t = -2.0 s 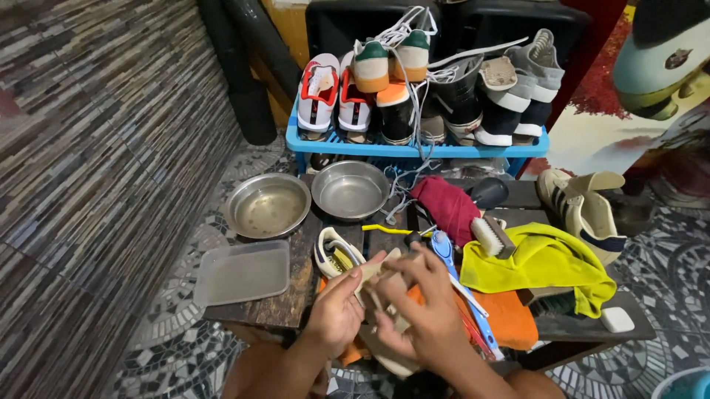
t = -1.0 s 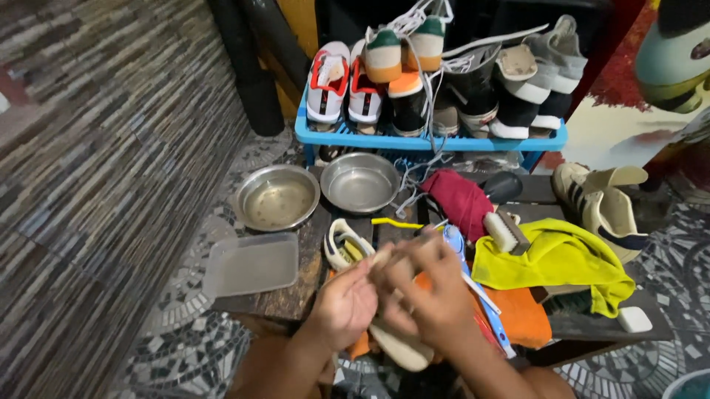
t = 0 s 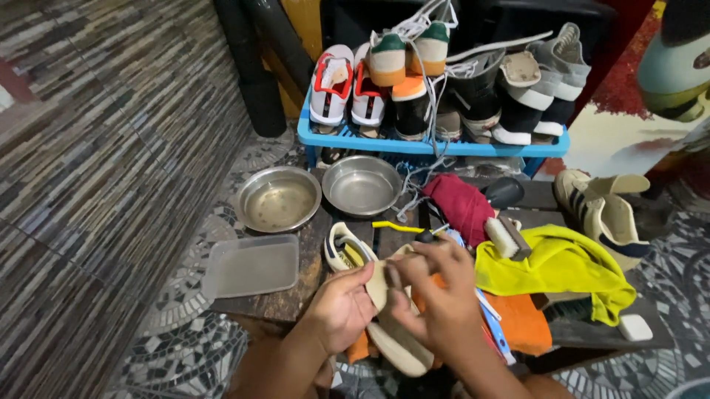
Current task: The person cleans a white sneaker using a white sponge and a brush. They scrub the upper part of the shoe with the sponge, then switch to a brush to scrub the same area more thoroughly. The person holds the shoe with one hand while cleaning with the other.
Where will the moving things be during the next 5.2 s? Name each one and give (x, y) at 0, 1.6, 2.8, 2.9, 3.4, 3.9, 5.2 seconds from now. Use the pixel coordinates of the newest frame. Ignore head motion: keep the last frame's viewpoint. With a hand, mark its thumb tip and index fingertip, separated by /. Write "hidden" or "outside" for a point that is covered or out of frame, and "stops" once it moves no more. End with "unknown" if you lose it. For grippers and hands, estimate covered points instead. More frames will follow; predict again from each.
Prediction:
small scrubbing brush: (399, 273) (403, 268) (412, 311) (422, 276) (412, 306) (423, 275) (418, 318)
left hand: (373, 265)/(399, 262) (375, 265)/(407, 260) (376, 266)/(400, 248) (378, 267)/(402, 247) (377, 265)/(404, 248) (379, 266)/(405, 249) (380, 263)/(398, 267)
right hand: (396, 288)/(398, 262) (397, 290)/(400, 264) (393, 311)/(392, 293) (411, 286)/(411, 270) (394, 312)/(387, 293) (411, 293)/(411, 278) (400, 332)/(387, 319)

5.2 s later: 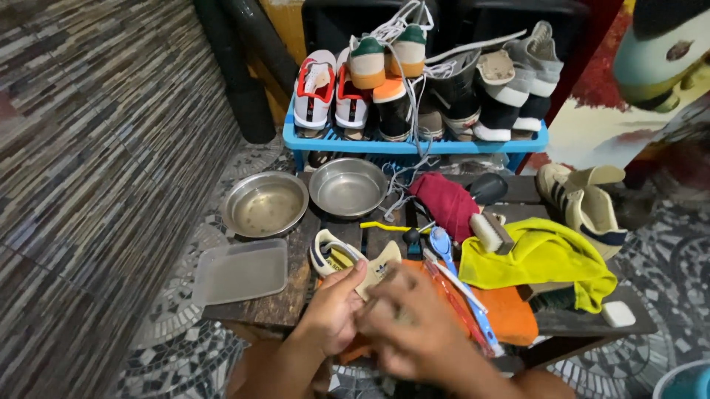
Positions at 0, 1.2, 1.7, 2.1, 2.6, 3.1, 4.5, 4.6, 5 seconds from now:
small scrubbing brush: (399, 314) (405, 270) (406, 267) (407, 264) (392, 302) (400, 279) (408, 306) (396, 290) (386, 281)
left hand: (365, 262)/(383, 265) (366, 264)/(389, 257) (364, 263)/(392, 251) (365, 263)/(394, 248) (363, 262)/(390, 247) (364, 264)/(390, 247) (364, 266)/(391, 253) (369, 266)/(396, 254) (367, 262)/(401, 255)
right hand: (382, 327)/(370, 316) (404, 278)/(401, 261) (386, 295)/(383, 278) (407, 276)/(399, 275) (377, 308)/(368, 292) (390, 296)/(392, 272) (380, 321)/(377, 302) (393, 305)/(388, 284) (386, 305)/(386, 282)

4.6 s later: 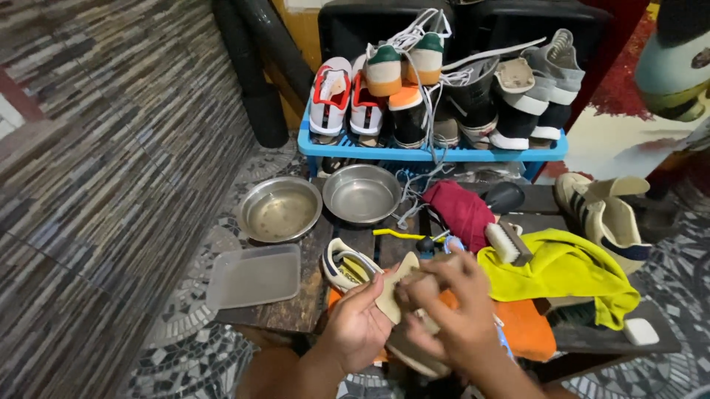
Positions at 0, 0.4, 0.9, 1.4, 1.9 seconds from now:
right hand: (407, 314)/(402, 292) (400, 314)/(400, 290) (409, 295)/(425, 286) (426, 286)/(423, 279) (404, 311)/(395, 280)

